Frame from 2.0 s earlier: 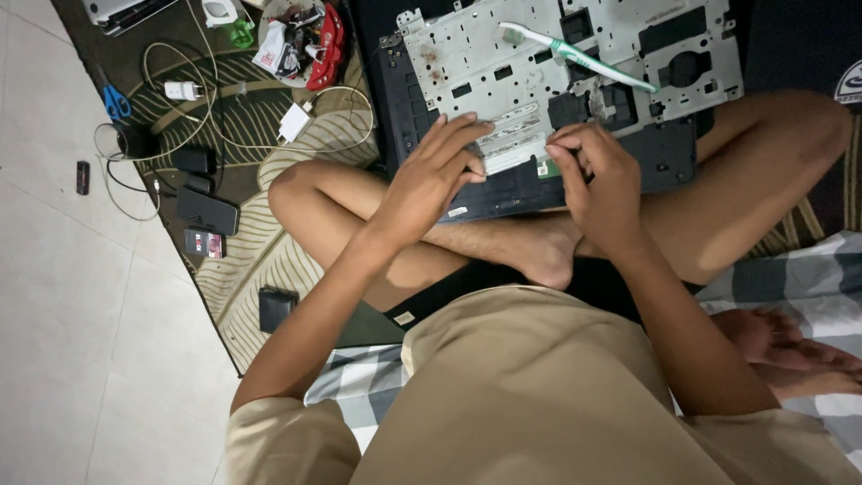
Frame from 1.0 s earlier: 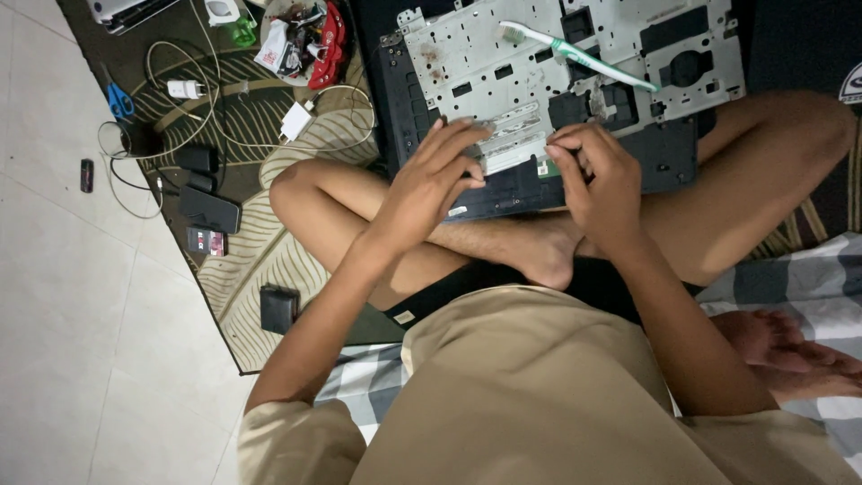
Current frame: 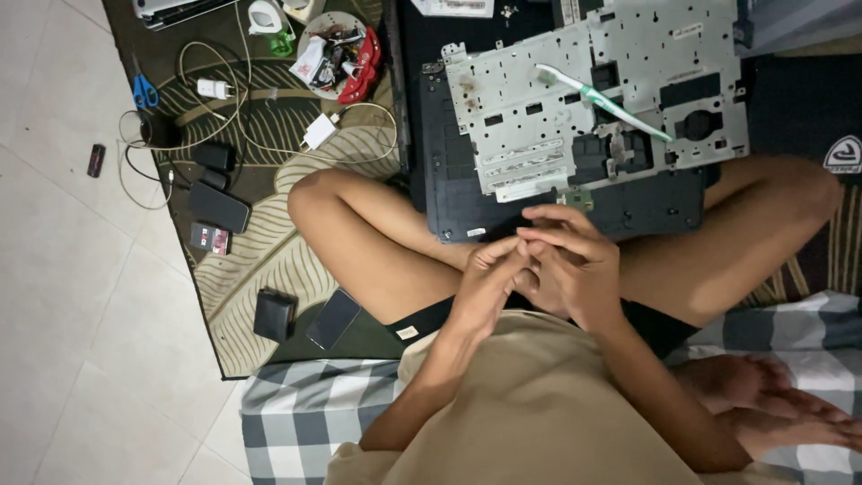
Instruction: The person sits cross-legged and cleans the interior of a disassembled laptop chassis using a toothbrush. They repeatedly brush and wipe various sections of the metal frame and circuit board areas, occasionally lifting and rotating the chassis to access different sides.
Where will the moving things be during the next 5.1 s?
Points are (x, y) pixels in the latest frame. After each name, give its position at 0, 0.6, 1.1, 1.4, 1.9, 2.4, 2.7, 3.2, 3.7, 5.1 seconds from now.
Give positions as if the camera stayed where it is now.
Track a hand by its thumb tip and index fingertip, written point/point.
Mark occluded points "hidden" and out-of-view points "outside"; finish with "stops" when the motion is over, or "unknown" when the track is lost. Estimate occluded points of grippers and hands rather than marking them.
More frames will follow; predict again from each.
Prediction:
green and white toothbrush: (602, 101) (602, 101) (602, 101) (602, 101) (592, 81) (595, 118) (569, 226) (586, 215) (586, 212) (622, 226)
left hand: (526, 247)/(539, 238) (350, 91)/(355, 112) (337, 50)/(333, 40) (471, 157)/(474, 143) (470, 141)/(460, 140) (260, 63)/(293, 77) (435, 144)/(447, 140) (511, 154)/(528, 117) (496, 157)/(526, 121) (496, 156)/(526, 125)
right hand: (543, 240)/(529, 233) (550, 217)/(539, 202) (567, 215)/(554, 211) (590, 191)/(579, 181) (607, 117)/(629, 90) (643, 146)/(637, 144) (579, 269)/(583, 233) (596, 267)/(599, 217) (601, 264)/(603, 212) (629, 284)/(633, 261)

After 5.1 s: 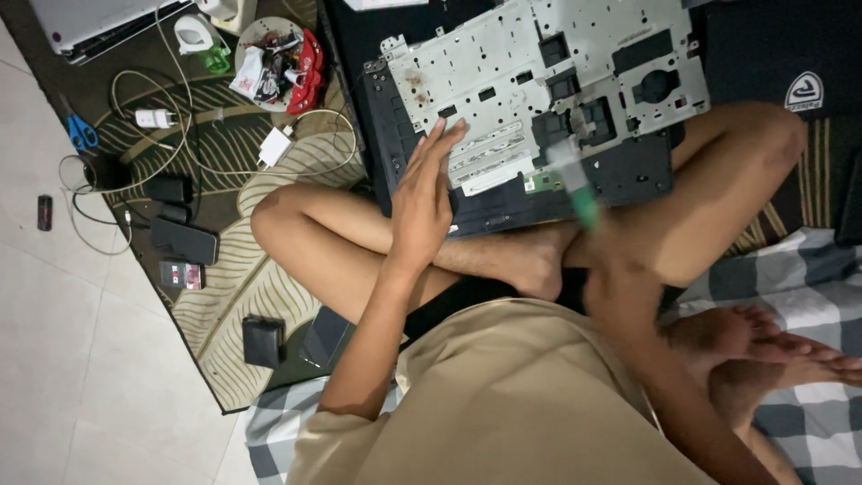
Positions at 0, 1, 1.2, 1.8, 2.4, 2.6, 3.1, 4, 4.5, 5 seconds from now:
green and white toothbrush: (586, 209) (555, 82) (522, 63) (487, 83) stops
left hand: (442, 168)/(465, 134) (445, 165)/(468, 140) (442, 169)/(460, 139) (452, 167)/(454, 138) (451, 169)/(454, 143) (453, 168)/(451, 149) (453, 167)/(452, 162) (457, 165)/(453, 165) stops
right hand: (600, 267)/(600, 244) (609, 97)/(600, 86) (552, 77)/(567, 55) (495, 185)/(508, 168) (482, 192)/(498, 181) (484, 192)/(498, 181) (475, 196)/(494, 185) (483, 187)/(495, 175) stops

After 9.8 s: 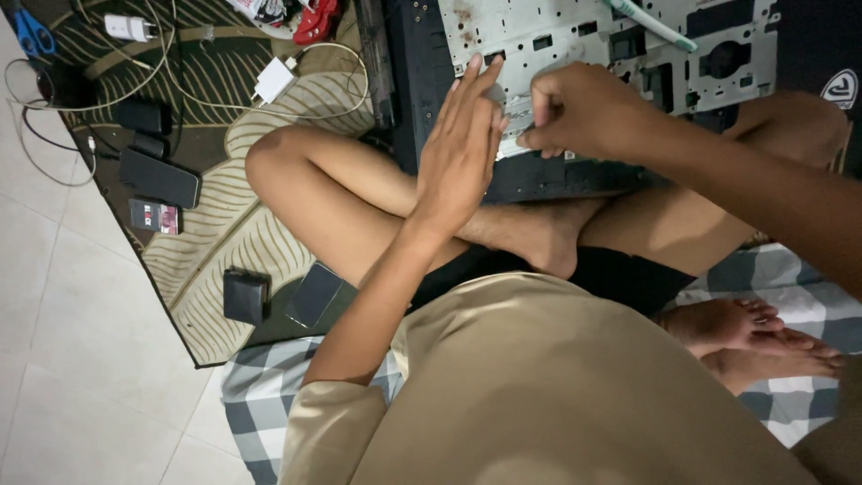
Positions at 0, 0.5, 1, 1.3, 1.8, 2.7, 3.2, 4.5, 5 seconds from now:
left hand: (495, 118)/(496, 129) (497, 121)/(497, 128) (495, 119)/(496, 133) (492, 118)/(496, 128) (489, 118)/(495, 131) (478, 121)/(494, 131) (479, 121)/(493, 131) (516, 165)/(521, 145) (501, 157)/(490, 156)
right hand: (523, 143)/(545, 136) (516, 148)/(536, 140) (512, 146)/(531, 140) (511, 146)/(531, 141) (505, 149)/(530, 139) (509, 153)/(527, 146) (506, 151)/(531, 141) (586, 144)/(569, 150) (580, 141)/(577, 133)

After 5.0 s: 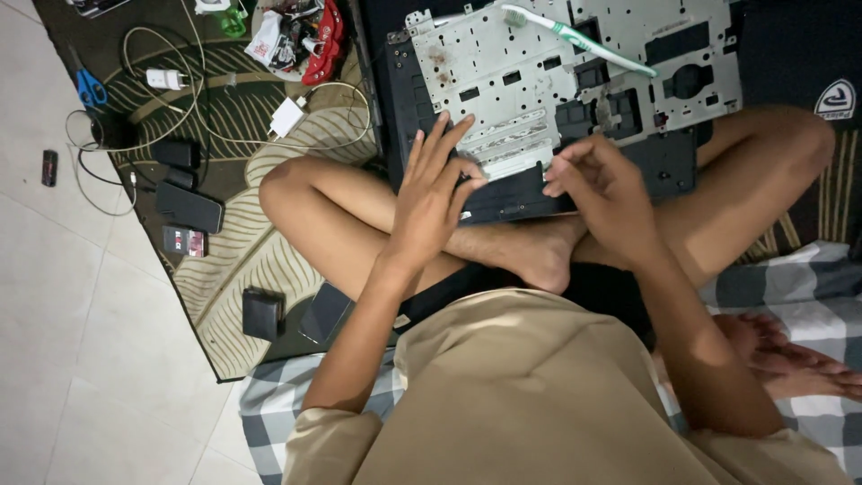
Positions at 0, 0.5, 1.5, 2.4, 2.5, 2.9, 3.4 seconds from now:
green and white toothbrush: (576, 38) (576, 38) (576, 38) (554, 36) (569, 32) (761, 23) (822, 16)
perforated silver metal laptop frame: (572, 59) (572, 59) (572, 59) (572, 59) (554, 48) (567, 63) (583, 89)
left hand: (488, 180)/(479, 179) (429, 213)/(457, 234) (520, 311)/(509, 314) (413, 121)/(404, 97) (443, 133)/(417, 91) (447, 114)/(426, 77) (444, 147)/(435, 112)
right hand: (562, 163)/(560, 156) (518, 228)/(517, 222) (504, 319)/(536, 299) (580, 44)/(598, 49) (603, 54)/(607, 60) (740, 76)/(744, 80) (767, 84)/(773, 82)

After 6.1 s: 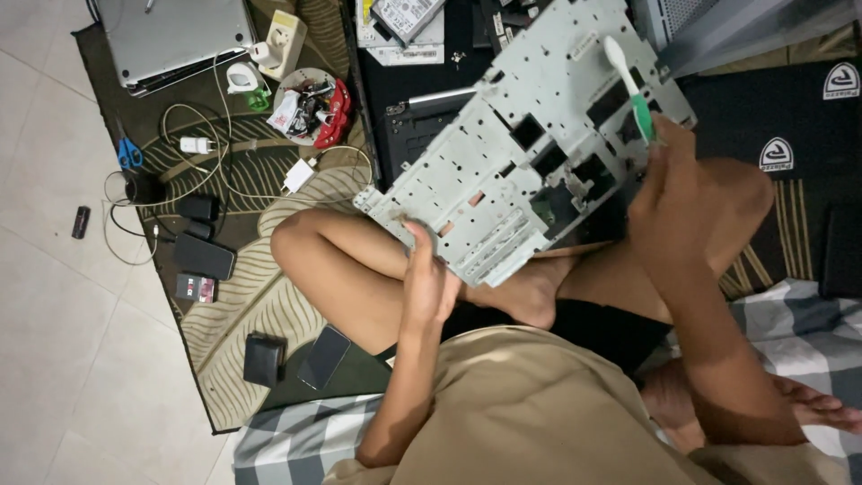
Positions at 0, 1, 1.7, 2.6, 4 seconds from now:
green and white toothbrush: (642, 116) (586, 224) (777, 131) (785, 194) (817, 74)
perforated silver metal laptop frame: (523, 148) (485, 134) (518, 141) (550, 133) (530, 122)
left hand: (412, 221)/(455, 185) (369, 215)/(393, 171) (310, 223)/(383, 147) (470, 230)/(463, 247) (372, 145)/(390, 145)
right hand: (649, 181)/(648, 144) (622, 259)/(614, 223) (662, 168)/(713, 181) (664, 208)/(748, 192) (688, 118)/(735, 107)

